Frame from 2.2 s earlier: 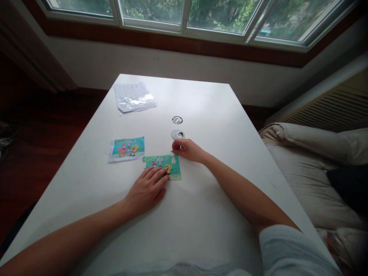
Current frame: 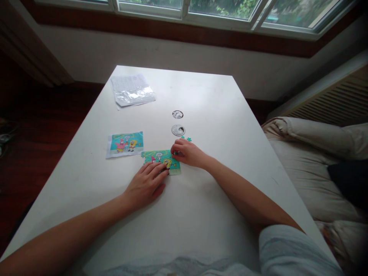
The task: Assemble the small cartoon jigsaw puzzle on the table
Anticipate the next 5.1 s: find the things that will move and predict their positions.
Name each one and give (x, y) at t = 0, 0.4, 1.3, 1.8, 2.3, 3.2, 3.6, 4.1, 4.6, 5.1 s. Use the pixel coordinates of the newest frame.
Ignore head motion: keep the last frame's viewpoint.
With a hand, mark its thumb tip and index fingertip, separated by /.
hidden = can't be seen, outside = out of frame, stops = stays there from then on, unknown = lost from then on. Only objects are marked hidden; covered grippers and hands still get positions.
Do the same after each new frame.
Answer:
small turquoise jigsaw piece: (189, 140) (189, 140) (189, 140) (189, 140) (189, 140) (189, 140) (190, 139) (186, 140) (185, 142) (182, 142)
right hand: (174, 156)/(173, 156) (173, 156)/(173, 155) (179, 151)/(177, 152) (176, 156)/(174, 154) (173, 156)/(173, 154) (172, 153)/(175, 151) (190, 138)/(194, 137) (191, 139)/(184, 139) (187, 142)/(185, 141) (184, 142)/(182, 141)

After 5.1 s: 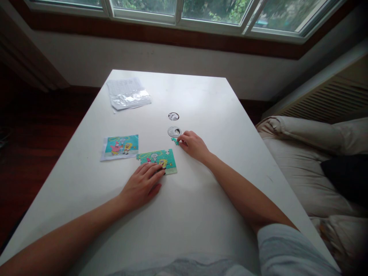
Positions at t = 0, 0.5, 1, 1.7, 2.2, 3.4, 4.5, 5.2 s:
partly assembled cartoon jigsaw puzzle: (158, 163) (158, 163) (158, 163) (158, 163) (158, 163) (168, 172) stops
cartoon reference picture sheet: (120, 147) (120, 147) (120, 147) (120, 147) (120, 147) (129, 149) (126, 150) (126, 151)
left hand: (159, 183)/(166, 173) (159, 183)/(166, 172) (159, 183)/(166, 173) (159, 183)/(167, 173) (159, 183)/(167, 173) (161, 190)/(169, 185) (152, 173)/(158, 168) (153, 176)/(161, 169)
right hand: (180, 143)/(178, 143) (180, 145)/(179, 143) (193, 136)/(189, 134) (193, 144)/(195, 143) (184, 143)/(182, 141) (182, 143)/(180, 142) (193, 141)/(190, 140) (195, 144)/(189, 142)

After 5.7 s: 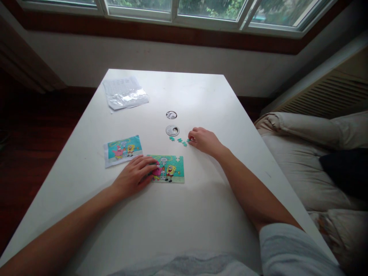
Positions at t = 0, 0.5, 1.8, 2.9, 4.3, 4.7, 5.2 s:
small turquoise jigsaw piece: (189, 140) (187, 142) (172, 149) (172, 150) (173, 148) stops
right hand: (190, 142)/(190, 141) (189, 144)/(188, 143) (174, 149)/(172, 151) stops

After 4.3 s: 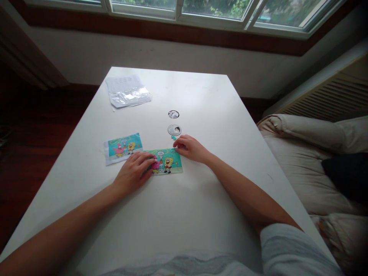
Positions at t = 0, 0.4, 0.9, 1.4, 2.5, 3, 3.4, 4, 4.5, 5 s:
small turquoise jigsaw piece: hidden hidden hidden hidden hidden (192, 127) (173, 148) (173, 148) (174, 151) (175, 151)
right hand: (177, 149)/(175, 149) (176, 151)/(175, 150) (177, 150)/(175, 149) (189, 139)/(187, 138) (185, 135)/(180, 134) (190, 128)/(190, 124) (176, 148)/(172, 148) (175, 149)/(172, 148) (174, 151)/(174, 150) (175, 152)/(175, 151)

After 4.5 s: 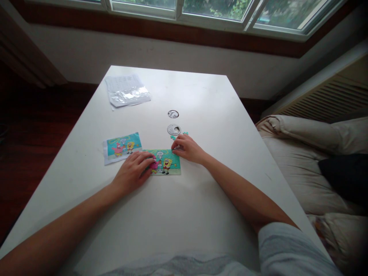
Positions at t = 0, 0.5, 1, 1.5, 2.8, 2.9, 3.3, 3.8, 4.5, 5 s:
small turquoise jigsaw piece: (186, 133) (186, 133) (186, 133) (186, 133) (186, 133) (186, 133) (186, 133) (187, 135) (173, 148) (174, 151)
small turquoise jigsaw piece: (173, 150) (174, 150) (174, 151) (174, 151) (189, 143) (191, 142) hidden hidden hidden hidden
right hand: (174, 151)/(173, 150) (174, 151)/(174, 151) (173, 151)/(174, 151) (173, 150)/(176, 151) (191, 142)/(190, 141) (193, 142)/(192, 142) (190, 135)/(188, 133) (187, 139)/(187, 139) (176, 148)/(172, 150) (177, 148)/(173, 153)

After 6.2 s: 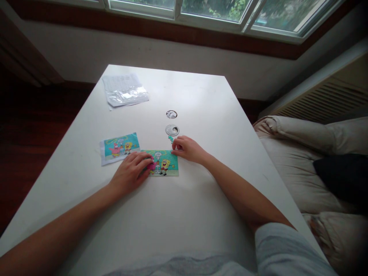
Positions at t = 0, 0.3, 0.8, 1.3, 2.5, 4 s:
left hand: (150, 169)/(154, 163) (150, 168)/(154, 162) (151, 167)/(153, 162) (162, 166)/(168, 158) (169, 163)/(177, 154) (167, 159)/(168, 148)
right hand: (173, 152)/(175, 151) (172, 152)/(174, 150) (173, 151)/(173, 150) (175, 159)/(173, 150) (189, 144)/(187, 142) (177, 159)/(172, 153)

